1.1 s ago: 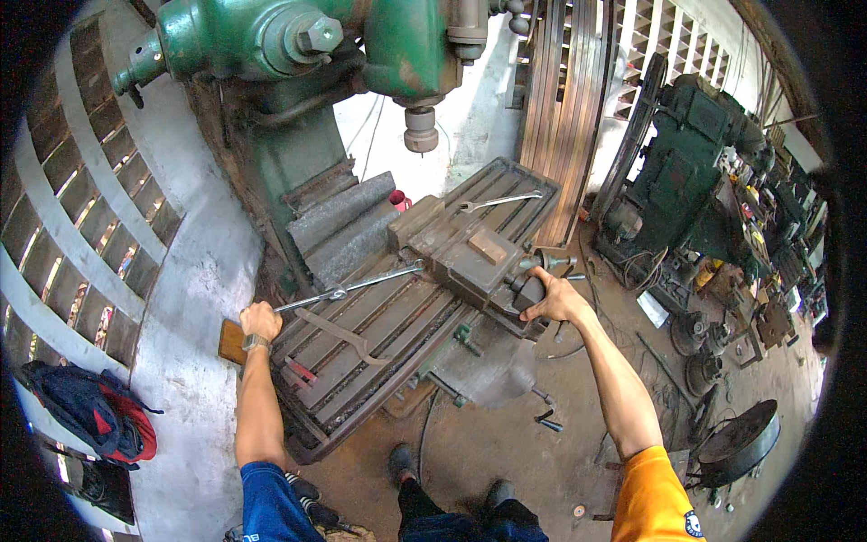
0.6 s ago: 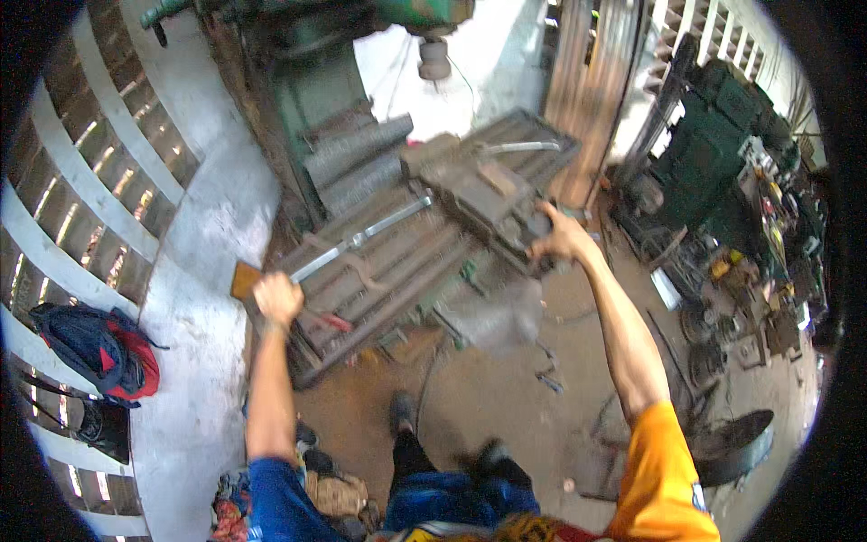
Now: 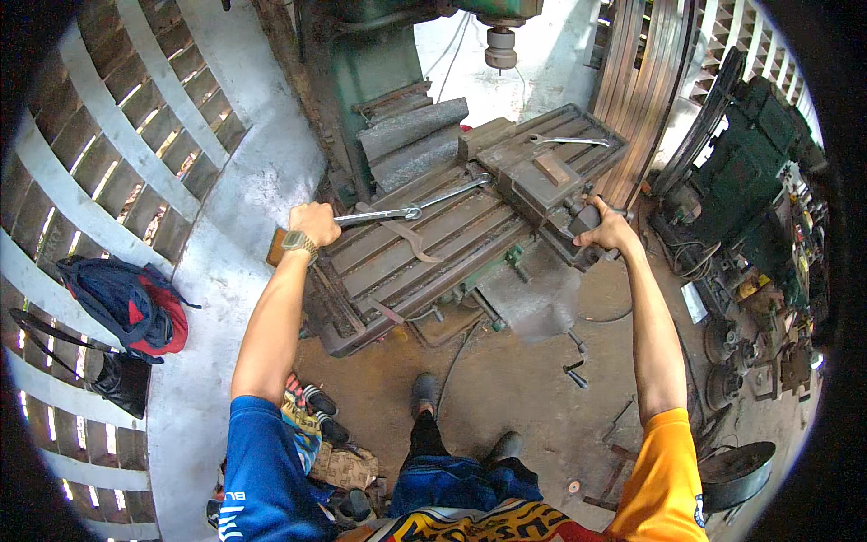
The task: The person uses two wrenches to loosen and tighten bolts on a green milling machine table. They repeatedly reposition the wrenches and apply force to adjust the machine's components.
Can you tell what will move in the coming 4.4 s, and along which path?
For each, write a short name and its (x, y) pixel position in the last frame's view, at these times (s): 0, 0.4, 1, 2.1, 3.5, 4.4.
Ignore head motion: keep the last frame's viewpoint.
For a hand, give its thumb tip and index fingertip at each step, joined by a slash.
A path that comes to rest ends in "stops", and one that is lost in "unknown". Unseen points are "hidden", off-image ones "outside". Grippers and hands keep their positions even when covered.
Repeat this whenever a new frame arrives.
long silver combination wrench: (366, 217) (371, 219) (365, 225) (371, 224) (534, 289) (524, 359)
shorter steel combination wrench: (447, 195) (449, 196) (450, 195) (449, 197) (506, 208) (505, 209)
left hand: (330, 227)/(321, 224) (336, 235)/(326, 231) (354, 242)/(333, 239) (340, 231)/(321, 246) (545, 318)/(549, 337) (375, 336)/(439, 399)
right hand: (578, 245)/(589, 199) (582, 247)/(590, 202) (584, 247)/(595, 200) (582, 249)/(594, 203) (613, 221)/(637, 202) (377, 306)/(356, 320)

